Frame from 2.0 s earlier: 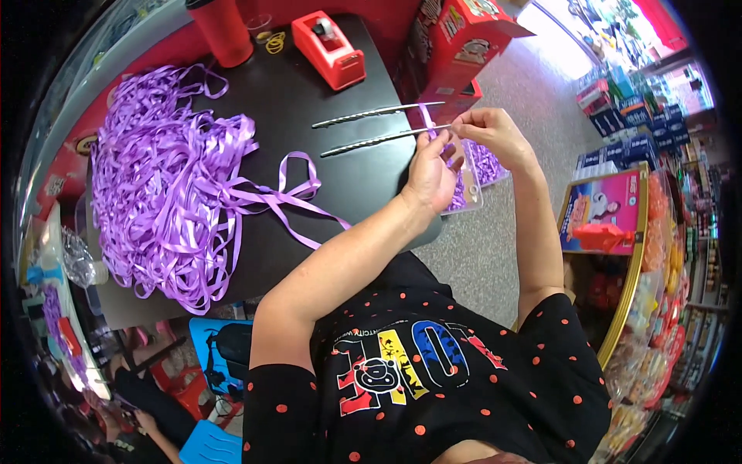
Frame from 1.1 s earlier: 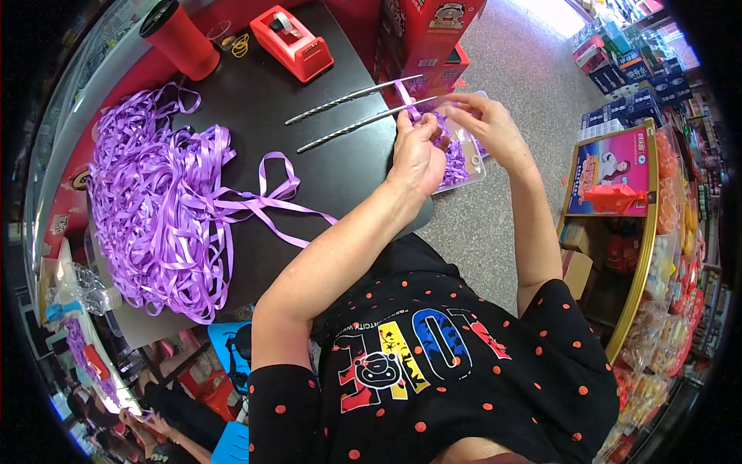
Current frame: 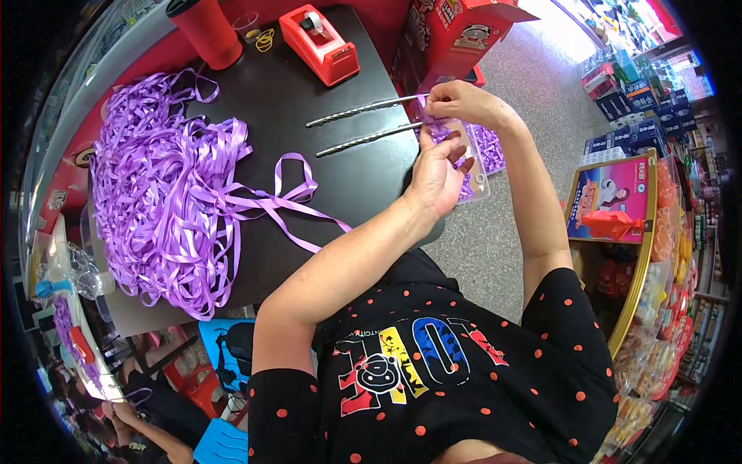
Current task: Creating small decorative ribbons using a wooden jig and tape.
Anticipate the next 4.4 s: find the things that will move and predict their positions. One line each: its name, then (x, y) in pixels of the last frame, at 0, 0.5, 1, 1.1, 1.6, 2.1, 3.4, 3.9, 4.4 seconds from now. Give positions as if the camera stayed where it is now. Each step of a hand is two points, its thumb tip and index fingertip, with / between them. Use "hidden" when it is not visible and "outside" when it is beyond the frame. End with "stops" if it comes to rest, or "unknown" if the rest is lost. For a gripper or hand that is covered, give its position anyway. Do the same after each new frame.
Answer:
right hand: (428, 111)/(436, 111) (440, 107)/(437, 110) (430, 119)/(407, 121) (420, 120)/(405, 125) (426, 118)/(419, 118) (430, 114)/(433, 115) (424, 119)/(418, 121) (417, 122)/(406, 128) (429, 118)/(413, 109)

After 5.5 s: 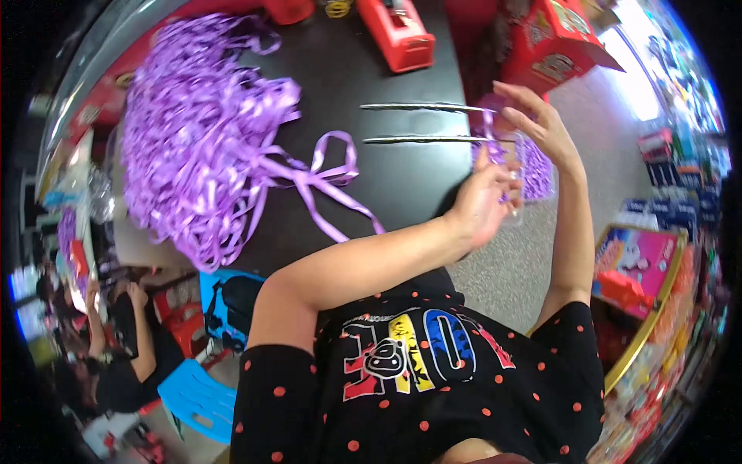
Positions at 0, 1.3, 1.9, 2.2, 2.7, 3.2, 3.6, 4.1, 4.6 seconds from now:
purple satin ribbon: (321, 187) (297, 176) (554, 185) (575, 167) (537, 121) (489, 118) (487, 117) (485, 125) (481, 129)
left hand: (506, 170)/(503, 145) (464, 362)/(489, 358) (572, 144)/(570, 144) (619, 142)/(613, 146) (539, 115)/(526, 109) (479, 107)/(469, 100) (483, 97)/(479, 90) (485, 112)/(478, 105) (485, 112)/(480, 106)
right hand: (507, 109)/(498, 92) (327, 130)/(332, 122) (583, 165)/(581, 153) (619, 165)/(615, 145) (548, 137)/(537, 138) (492, 128)/(480, 130) (483, 124)/(470, 126) (486, 130)/(475, 126) (481, 117)/(472, 105)

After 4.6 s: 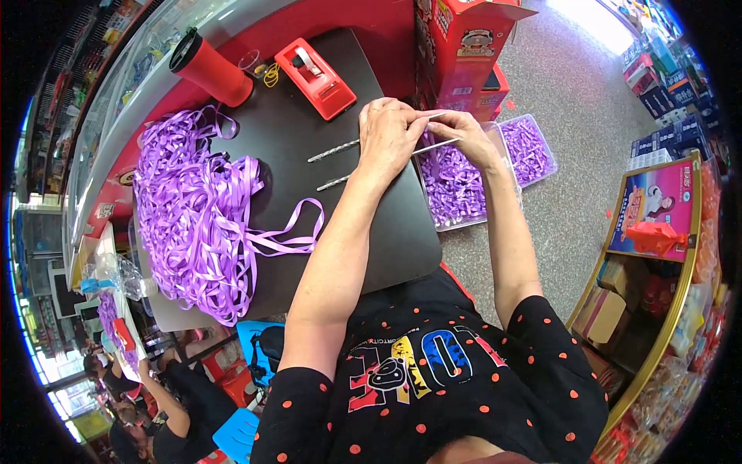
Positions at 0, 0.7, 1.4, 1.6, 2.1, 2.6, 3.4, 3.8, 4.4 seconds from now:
purple satin ribbon: (425, 138) (423, 139) (421, 147) (425, 148) (424, 150) stops
right hand: (427, 126)/(417, 117) (426, 137)/(426, 130) (425, 171)/(426, 164) (430, 172)/(430, 169) (437, 168)/(439, 163) (431, 174)/(434, 172) (431, 168)/(429, 170) (430, 170)/(427, 170) (425, 196)/(426, 192)

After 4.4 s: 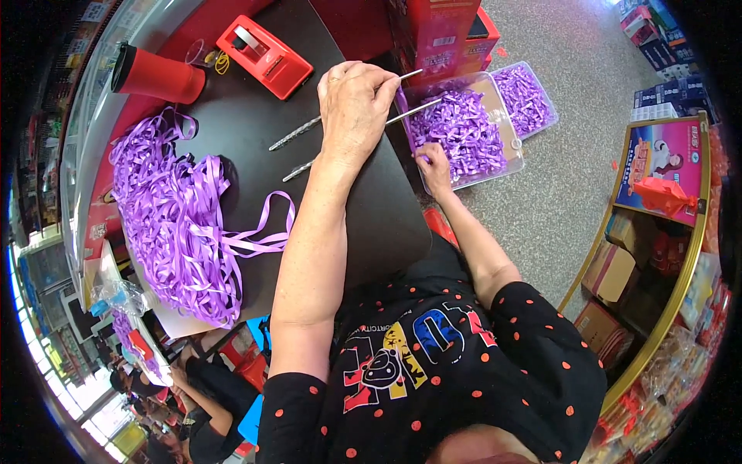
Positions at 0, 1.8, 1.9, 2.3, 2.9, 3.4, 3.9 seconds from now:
purple satin ribbon: (406, 116) (394, 107) (425, 53) (390, 43) (423, 93) (433, 137) (409, 62)
right hand: (417, 158)/(418, 154) (603, 69)/outside unknown

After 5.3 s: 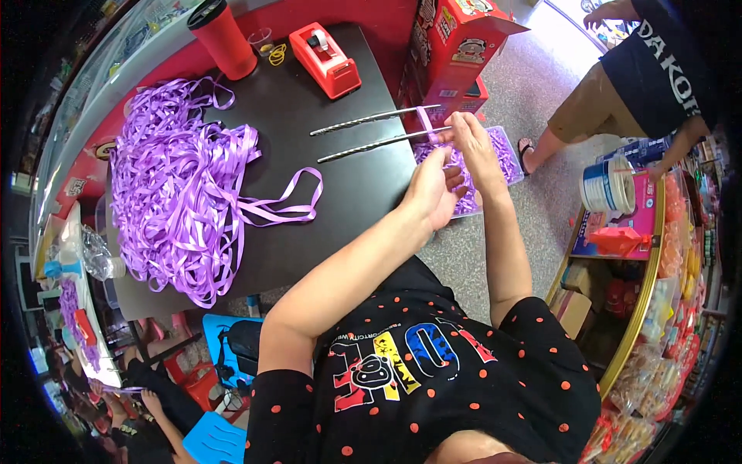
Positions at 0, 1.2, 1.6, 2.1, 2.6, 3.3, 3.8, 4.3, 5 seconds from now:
small piece of tape: hidden hidden (340, 44) (353, 73) (373, 74) (446, 140) hidden hidden (421, 126)
left hand: (450, 151)/(459, 154) (425, 127)/(447, 128) (426, 125)/(447, 127) (426, 122)/(449, 122) (431, 124)/(456, 129) (446, 141)/(438, 130) (450, 147)/(432, 131) stops
right hand: (455, 117)/(449, 125) (343, 48)/(351, 58) (347, 42)/(359, 48) (354, 70)/(363, 78) (370, 69)/(377, 78) (454, 141)/(457, 146) (466, 149)/(457, 149) (435, 121)/(437, 126) (429, 122)/(436, 119)

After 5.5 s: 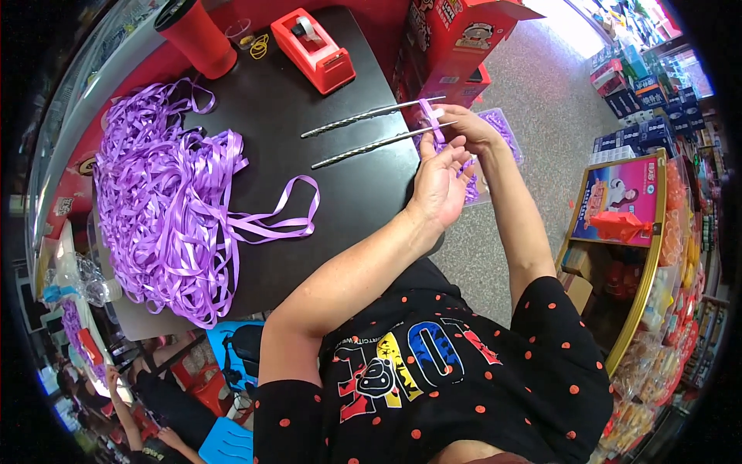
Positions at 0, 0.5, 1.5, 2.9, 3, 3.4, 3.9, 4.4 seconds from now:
left hand: (460, 150)/(441, 128) (457, 152)/(438, 129) (459, 156)/(435, 126) (456, 158)/(436, 128) (456, 157)/(437, 128) (453, 155)/(437, 127) (452, 155)/(433, 119) (445, 151)/(436, 123)
right hand: (433, 114)/(420, 114) (426, 116)/(416, 117) (449, 105)/(445, 114) (438, 108)/(425, 115) (439, 108)/(427, 115) (452, 95)/(436, 110) (449, 93)/(438, 114) (442, 111)/(438, 115)

